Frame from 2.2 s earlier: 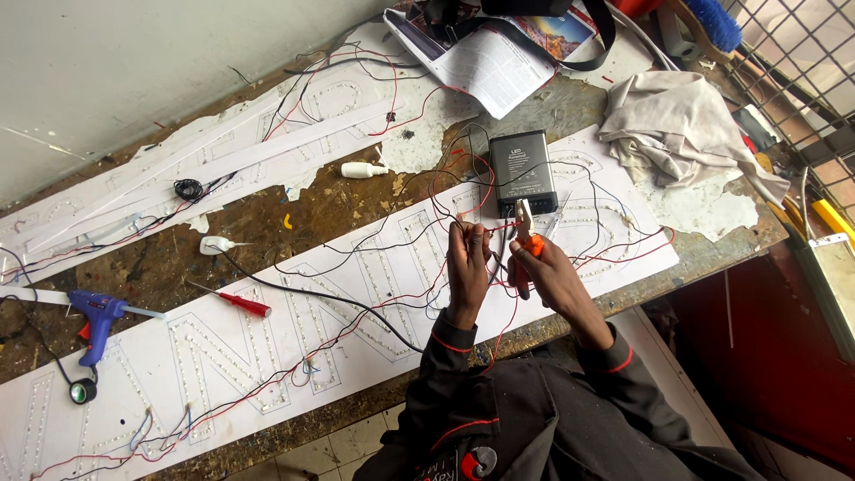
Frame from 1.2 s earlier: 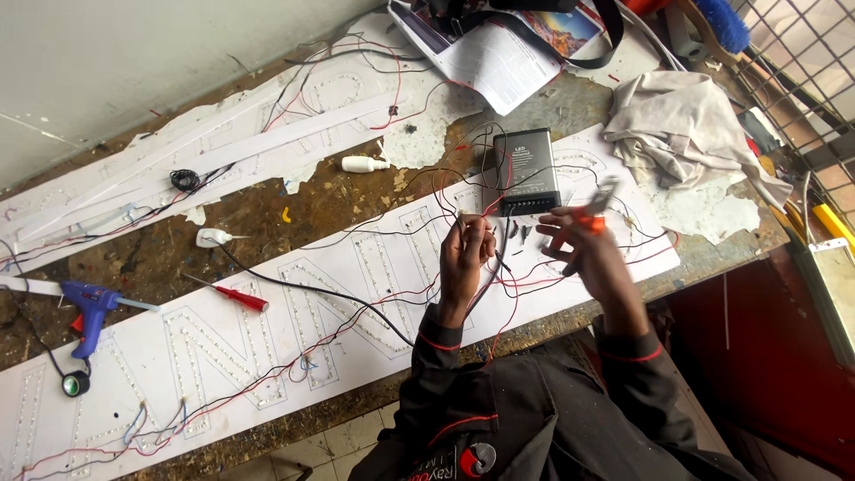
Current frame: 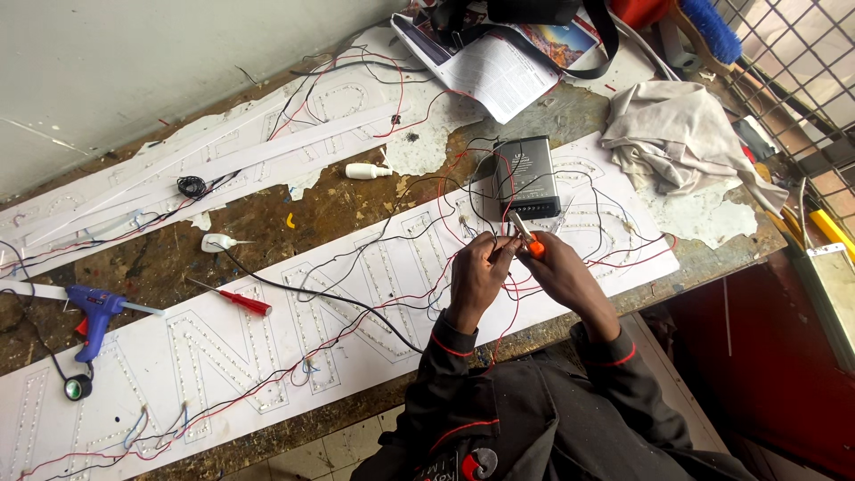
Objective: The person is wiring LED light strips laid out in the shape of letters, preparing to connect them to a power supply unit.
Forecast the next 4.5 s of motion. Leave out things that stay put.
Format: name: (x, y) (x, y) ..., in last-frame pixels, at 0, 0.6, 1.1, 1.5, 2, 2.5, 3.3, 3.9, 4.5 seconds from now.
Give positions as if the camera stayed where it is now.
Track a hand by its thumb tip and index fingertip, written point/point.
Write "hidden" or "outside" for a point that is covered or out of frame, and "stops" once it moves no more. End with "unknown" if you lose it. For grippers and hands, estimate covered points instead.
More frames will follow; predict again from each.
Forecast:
orange-handled pliers: (530, 242) (530, 247) (527, 245) (520, 229) (664, 168) (523, 247) (505, 225) (521, 174) (618, 195)
thin red wire: (502, 224) (500, 229) (508, 224) (504, 215) (510, 220) (517, 224) (479, 220) (476, 252) (430, 237)
thin black wire: (481, 222) (481, 227) (486, 227) (488, 218) (488, 223) (489, 229) (481, 218) (430, 220) (371, 224)
left hand: (517, 242)/(515, 244) (516, 247)/(513, 247) (515, 239)/(514, 251) (509, 236)/(517, 249) (480, 266)/(487, 266) (508, 244)/(515, 253) (490, 233)/(498, 246) (513, 267)/(522, 285) (392, 233)/(414, 243)
right hand: (519, 257)/(521, 243) (519, 258)/(524, 235) (512, 256)/(519, 243) (508, 234)/(517, 221) (621, 159)/(631, 197) (511, 263)/(517, 254) (495, 229)/(503, 227) (508, 195)/(520, 198) (596, 208)/(618, 192)

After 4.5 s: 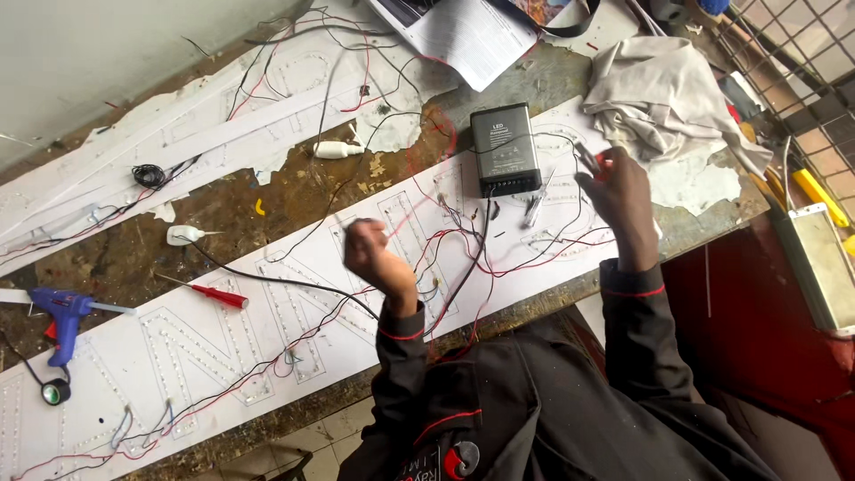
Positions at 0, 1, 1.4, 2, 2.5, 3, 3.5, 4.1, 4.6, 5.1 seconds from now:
orange-handled pliers: (597, 166) (614, 151) stops
clear tester screwdriver: (537, 202) (537, 202) (537, 202) (537, 202) (537, 202) (537, 202) (537, 202) (537, 202) (543, 204) (567, 190)
thin red wire: (401, 223) (516, 212) (529, 213) (512, 175) (430, 209) (442, 198) (442, 198) (481, 188) (509, 201) (523, 200)
thin black wire: (334, 214) (502, 136) (502, 136) (562, 204) (515, 195) (532, 185) (529, 194) (536, 190) (543, 183) (543, 183)
left hand: (359, 221)/(384, 229) (507, 206)/(512, 208) (531, 214)/(534, 223) (531, 214)/(547, 216) (466, 232)/(473, 217) (484, 241)/(494, 229) (515, 219)/(520, 200) (486, 197)/(497, 185) (518, 206)/(516, 212) (526, 204)/(528, 204)
right hand: (575, 179)/(598, 162) (526, 221)/(520, 216) (535, 220)/(529, 212) (553, 219)/(558, 220) (503, 209)/(506, 210) (523, 197)/(527, 195) (522, 209)/(523, 206) (521, 230)/(516, 216) (540, 217)/(545, 197) (570, 193)/(570, 177)

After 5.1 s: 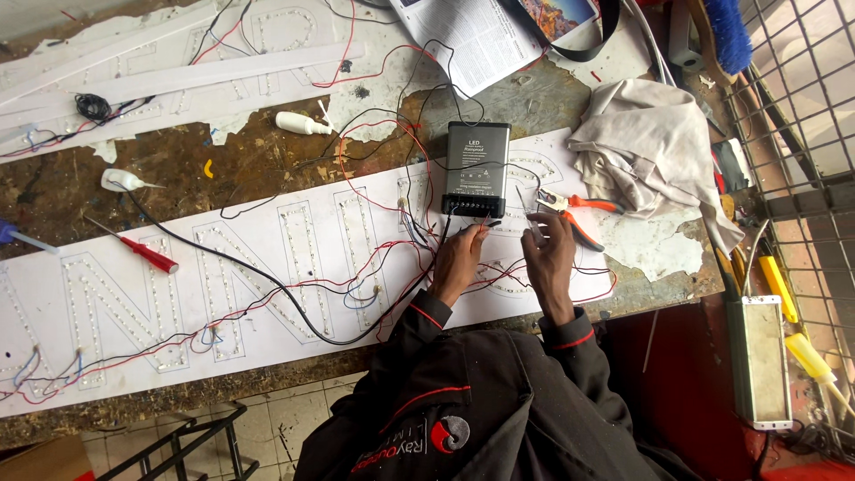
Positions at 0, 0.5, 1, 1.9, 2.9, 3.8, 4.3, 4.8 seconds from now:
clear tester screwdriver: (532, 223) (539, 212) (520, 209) (543, 224) (536, 216) (546, 214) (546, 214) (540, 213)
thin red wire: (485, 224) (487, 225) (486, 224) (479, 204) (485, 209) stops
left hand: (484, 232)/(486, 231) (486, 233)/(492, 236) (483, 233)/(490, 238) (478, 215)/(481, 196) (484, 217)/(482, 217) (488, 223)/(484, 222) (493, 216)/(491, 218) (492, 215)/(491, 216)
right hand: (528, 233)/(532, 217) (541, 206)/(546, 206) (526, 206)/(526, 208) (558, 219)/(551, 223) (543, 214)/(542, 212) (561, 211)/(555, 207) (558, 208)/(552, 206) (548, 209)/(544, 210)

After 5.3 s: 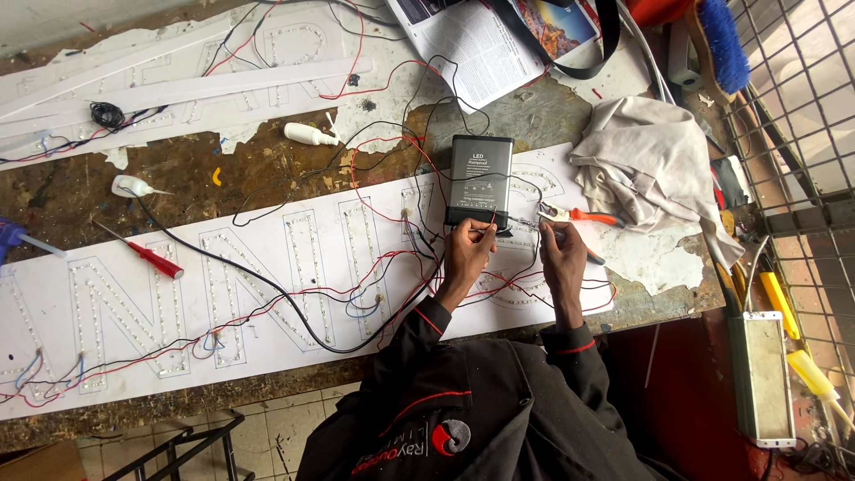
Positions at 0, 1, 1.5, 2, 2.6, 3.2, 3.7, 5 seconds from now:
clear tester screwdriver: (537, 228) (540, 228) (546, 226) (541, 224) (539, 234) (542, 239) (536, 236) (511, 223)
thin red wire: (492, 222) (493, 222) (493, 222) (493, 224) (490, 225) (482, 241) stops
left hand: (494, 228)/(494, 229) (495, 229)/(494, 228) (496, 229)/(494, 224) (495, 229)/(493, 223) (496, 230)/(492, 232) (481, 254)/(481, 251) (484, 254)/(486, 257) (493, 248)/(494, 254)
right hand: (542, 224)/(542, 227) (549, 222)/(547, 226) (558, 221)/(555, 223) (549, 222)/(549, 221) (556, 229)/(554, 232) (553, 232)/(553, 235) (541, 229)/(539, 229) (509, 226)/(512, 219)

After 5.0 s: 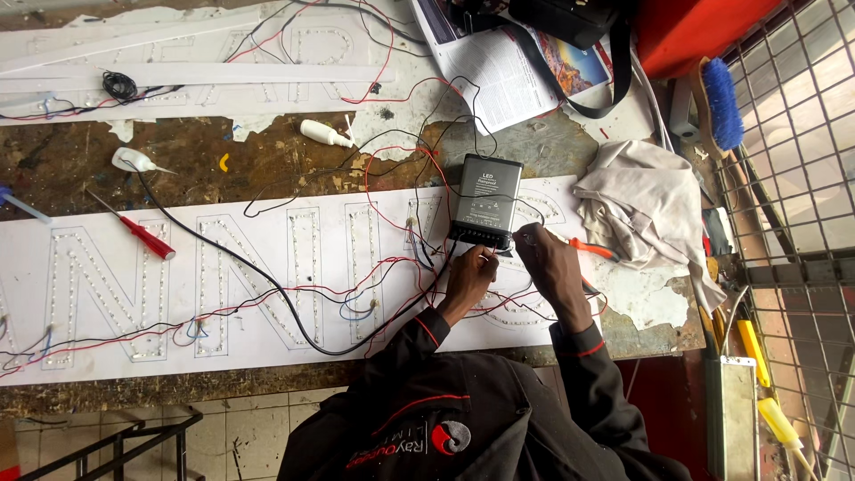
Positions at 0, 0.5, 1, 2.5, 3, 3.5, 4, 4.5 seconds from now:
right hand: (516, 241)/(520, 236) (506, 238)/(508, 231) (509, 244)/(510, 235) (514, 239)/(517, 231) (514, 240)/(518, 230) (511, 240)/(516, 233) (508, 238)/(520, 227) (498, 232)/(515, 226)

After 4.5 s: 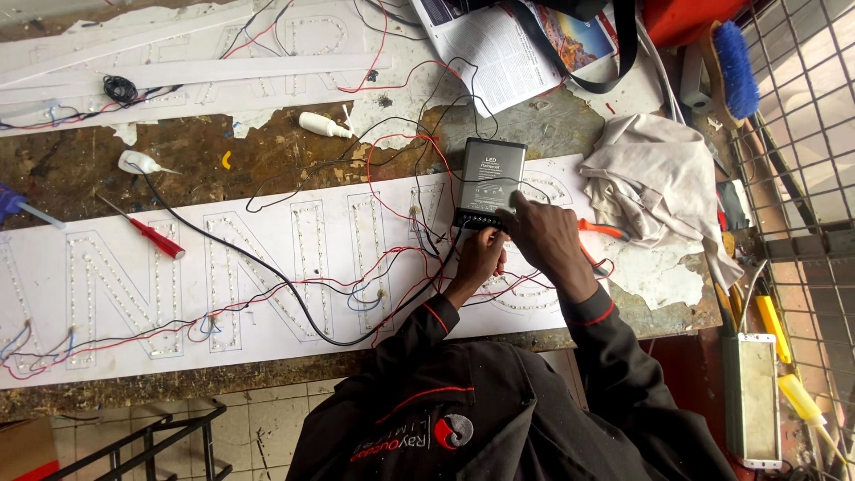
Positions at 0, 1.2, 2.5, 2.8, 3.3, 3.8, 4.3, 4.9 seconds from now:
clear tester screwdriver: (509, 218) (504, 218) hidden hidden (526, 252) (529, 249) (505, 243) (506, 239)
left hand: (504, 236)/(510, 241) (492, 234)/(492, 225) (511, 221)/(507, 214) (508, 226)/(509, 214) (461, 241)/(472, 234) (417, 235)/(431, 226) (469, 223)/(475, 225) (476, 221)/(485, 222)
right hand: (500, 217)/(517, 211) (492, 187)/(522, 211) (510, 210)/(515, 202) (496, 209)/(514, 205) (528, 255)/(534, 250) (520, 253)/(523, 242) (506, 259)/(509, 240) (504, 256)/(509, 255)

